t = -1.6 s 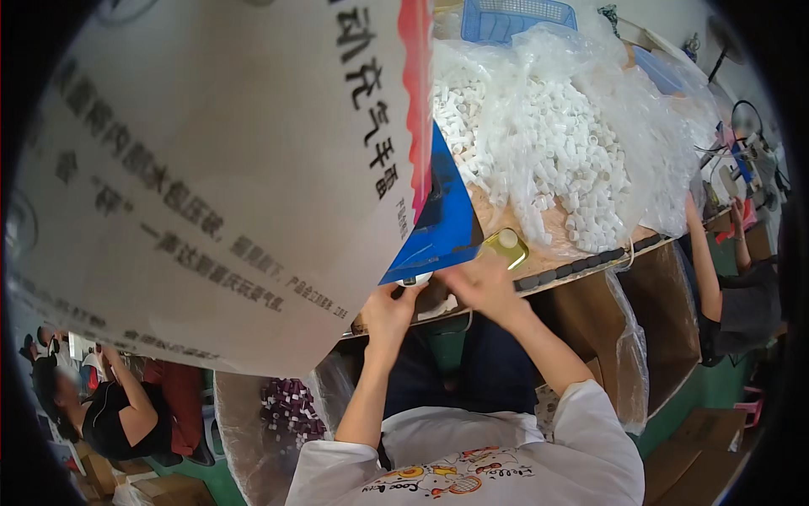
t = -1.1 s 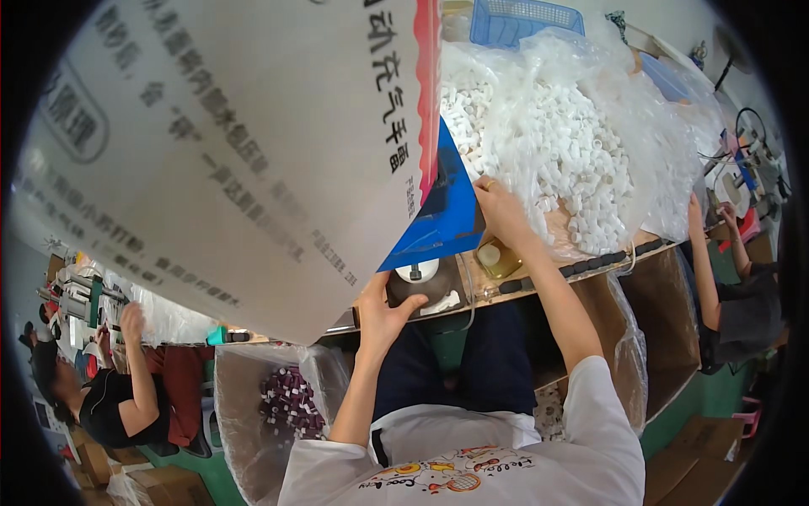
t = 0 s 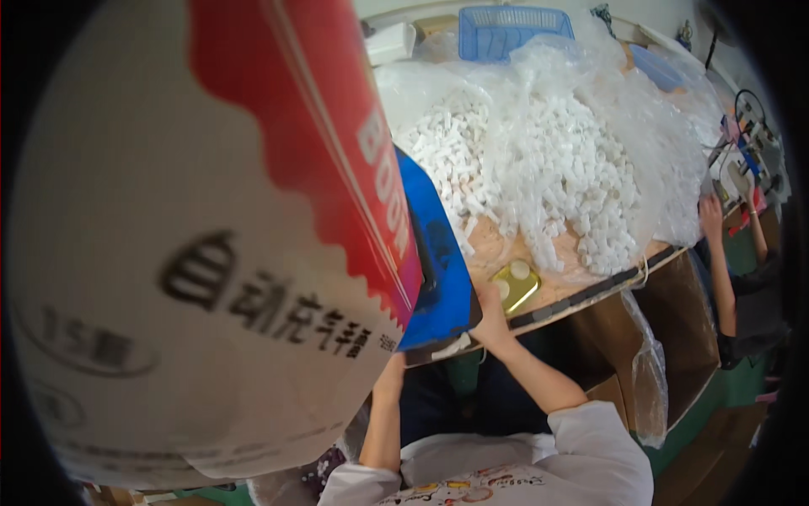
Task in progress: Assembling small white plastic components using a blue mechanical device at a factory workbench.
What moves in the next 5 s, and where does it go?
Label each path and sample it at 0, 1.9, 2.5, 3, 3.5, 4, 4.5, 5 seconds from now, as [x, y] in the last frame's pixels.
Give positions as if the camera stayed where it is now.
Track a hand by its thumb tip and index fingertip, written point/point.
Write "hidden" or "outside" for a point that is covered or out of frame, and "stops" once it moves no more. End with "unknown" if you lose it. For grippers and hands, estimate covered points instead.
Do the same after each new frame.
small white plastic cap: hidden [518, 288] [515, 296] [440, 321] hidden hidden hidden hidden
small white plastic cap: hidden hidden hidden hidden hidden [570, 262] [568, 258] [447, 304]
left hand: [406, 326]/[397, 316] [359, 335]/[352, 322] [405, 324]/[400, 309] [435, 321]/[424, 307] [432, 315]/[422, 303] [431, 334]/[415, 306] [420, 326]/[406, 310] [332, 353]/[314, 339]
right hand: [442, 299]/[442, 290] [520, 294]/[519, 293] [512, 290]/[515, 277] [449, 317]/[446, 303] [536, 263]/[531, 247] [565, 261]/[573, 261] [565, 258]/[566, 256] [447, 310]/[444, 303]

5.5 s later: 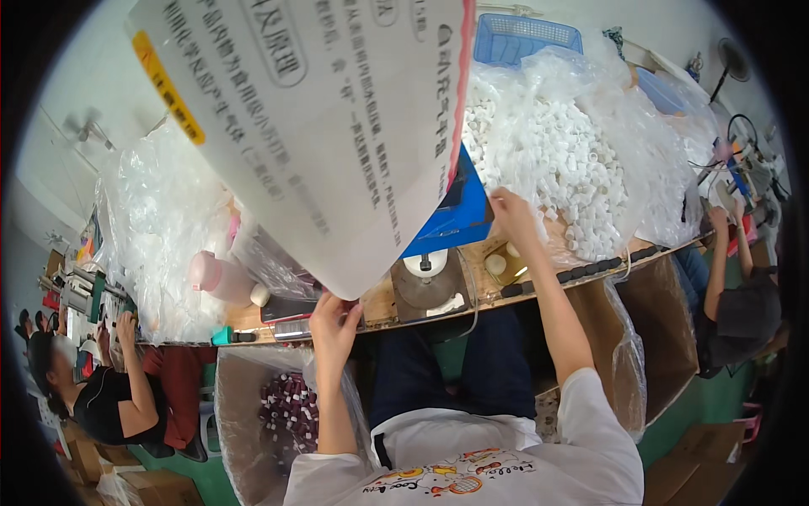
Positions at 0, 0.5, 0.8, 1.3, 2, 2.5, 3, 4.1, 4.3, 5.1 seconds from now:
dark purple plastic tube: [346, 307] [379, 314] [394, 310] [409, 278] [410, 287] [407, 286] hidden hidden hidden hidden
small white plastic cap: hidden hidden hidden [510, 259] [434, 279] hidden hidden hidden hidden hidden
left hand: [358, 307]/[350, 291] [385, 322]/[375, 304] [399, 318]/[391, 295] [428, 279]/[417, 264] [432, 285]/[426, 269] [429, 284]/[420, 270] [364, 290]/[356, 275] [366, 282]/[365, 268] [376, 283]/[371, 264] [424, 283]/[421, 269]
right hand: [493, 210]/[493, 207] [436, 273]/[434, 263] [428, 281]/[426, 272] [505, 262]/[511, 250] [439, 278]/[435, 267] [537, 223]/[533, 211] [555, 216]/[555, 207] [461, 235]/[467, 227] [437, 274]/[432, 265] [511, 253]/[513, 245]

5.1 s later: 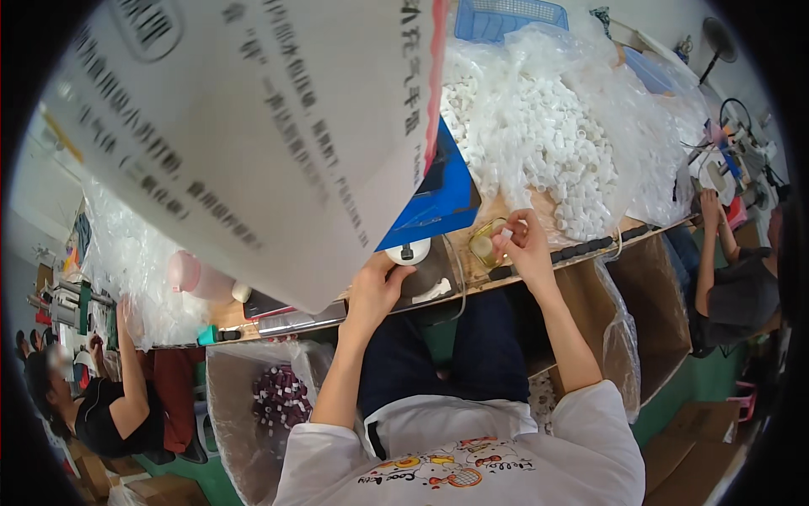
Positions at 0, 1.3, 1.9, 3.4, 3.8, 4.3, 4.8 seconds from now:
small white plastic cap: [506, 235] [419, 265] hidden hidden hidden hidden hidden
small white plastic cap: hidden hidden hidden hidden [512, 239] [486, 241] [422, 264]
left hand: [410, 268]/[406, 254] [416, 268]/[409, 253] [413, 268]/[404, 249] [416, 270]/[404, 253] [421, 269]/[409, 253] [425, 257]/[399, 248] [415, 282]/[380, 250]
right hand: [499, 234]/[502, 226] [423, 265]/[414, 256] [451, 190]/[451, 187] [538, 199]/[536, 191] [502, 234]/[503, 230] [482, 251]/[485, 245] [422, 260]/[416, 250]

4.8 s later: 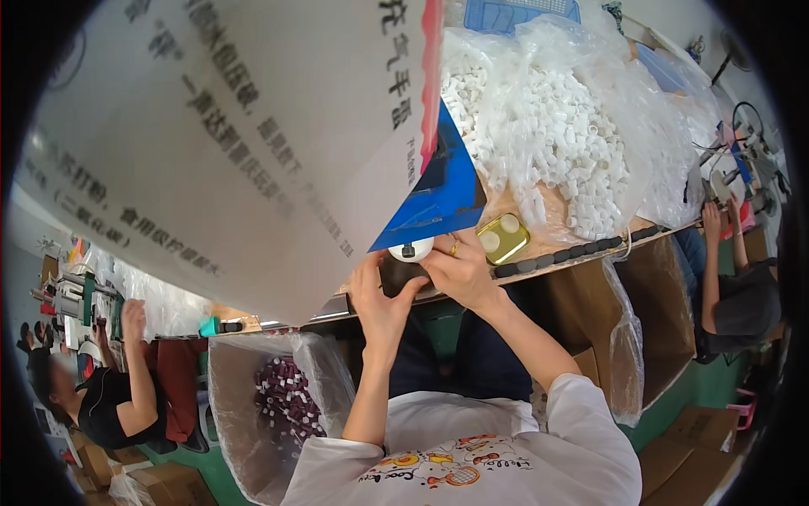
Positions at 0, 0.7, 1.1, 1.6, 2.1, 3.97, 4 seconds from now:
dark purple plastic tube: [393, 275] [398, 270] [312, 337] hidden hidden hidden hidden
left hand: [417, 277]/[381, 244] [421, 261]/[407, 246] [330, 348]/[311, 330] [346, 256]/[341, 243] [400, 253]/[389, 237] [406, 278]/[368, 249] [409, 276]/[375, 249]
right hand: [424, 255]/[418, 245] [475, 196]/[473, 181] [429, 239]/[429, 225] [413, 262]/[415, 251] [547, 188]/[555, 190] [508, 178]/[502, 163] [508, 179]/[502, 164]

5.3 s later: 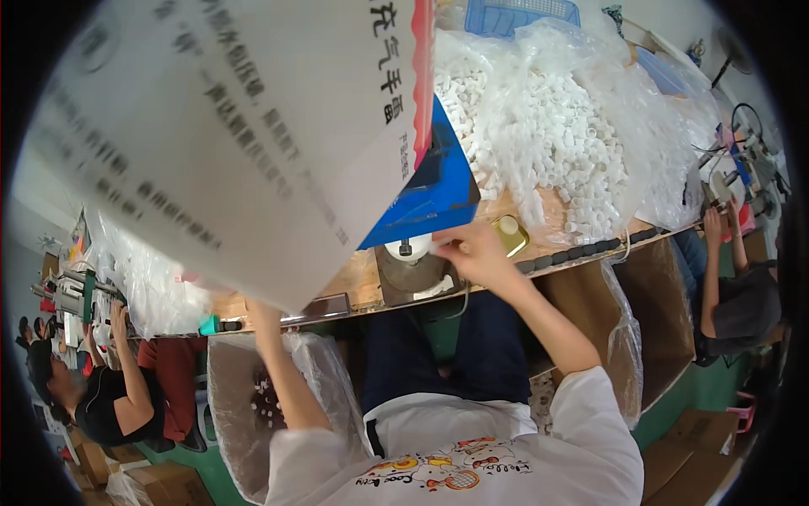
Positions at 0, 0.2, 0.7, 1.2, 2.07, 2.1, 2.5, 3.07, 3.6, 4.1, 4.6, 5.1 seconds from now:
left hand: [285, 270]/[270, 257] [314, 243]/[302, 232] [327, 245]/[319, 238] [331, 250]/[324, 242] [351, 263]/[339, 251] [352, 264]/[341, 253] [400, 263]/[385, 241] [424, 261]/[412, 248] [421, 267]/[411, 253] [423, 264]/[411, 252] [419, 269]/[408, 252] [416, 254]/[406, 236]
right hand: [440, 250]/[436, 239] [419, 258]/[417, 250] [425, 245]/[424, 229] [483, 199]/[480, 187] [485, 210]/[483, 200] [495, 219]/[492, 210] [504, 249]/[500, 236] [441, 241]/[438, 227] [427, 262]/[418, 254] [471, 178]/[468, 172] [481, 172]/[478, 166] [460, 180]/[473, 180]

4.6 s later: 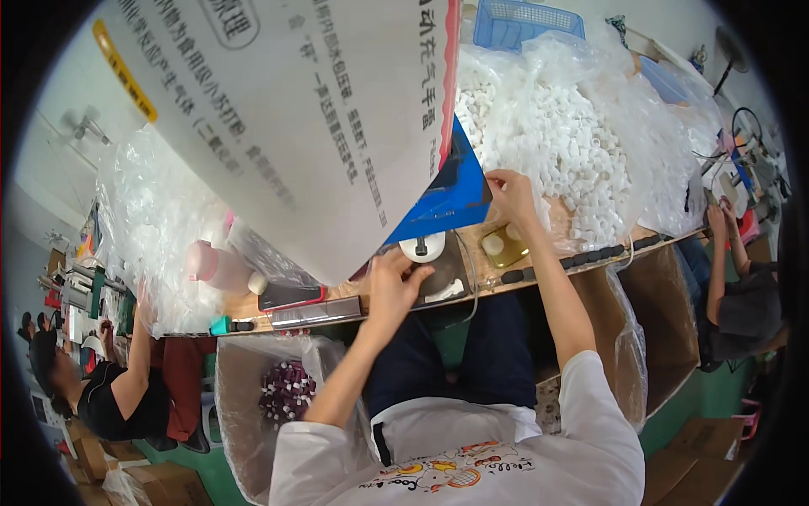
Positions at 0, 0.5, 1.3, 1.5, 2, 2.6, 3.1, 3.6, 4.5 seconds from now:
small white plastic cap: hidden hidden hidden [548, 199] [506, 230] [436, 263] hidden hidden hidden
dark purple plastic tube: hidden hidden hidden hidden [396, 269] [408, 273] [412, 271] [399, 275] hidden
left hand: [428, 272]/[417, 256] [425, 257]/[416, 240] [350, 264]/[347, 252] [364, 267]/[358, 251] [415, 270]/[407, 252] [433, 265]/[424, 254] [428, 271]/[419, 256] [428, 271]/[416, 253] [371, 278]/[364, 257]
right hand: [487, 180]/[485, 175] [467, 187]/[479, 187] [454, 241]/[452, 232] [548, 197]/[545, 191] [518, 233]/[517, 227] [440, 256]/[432, 246] [467, 199]/[466, 190] [471, 213]/[464, 205] [542, 213]/[549, 207]

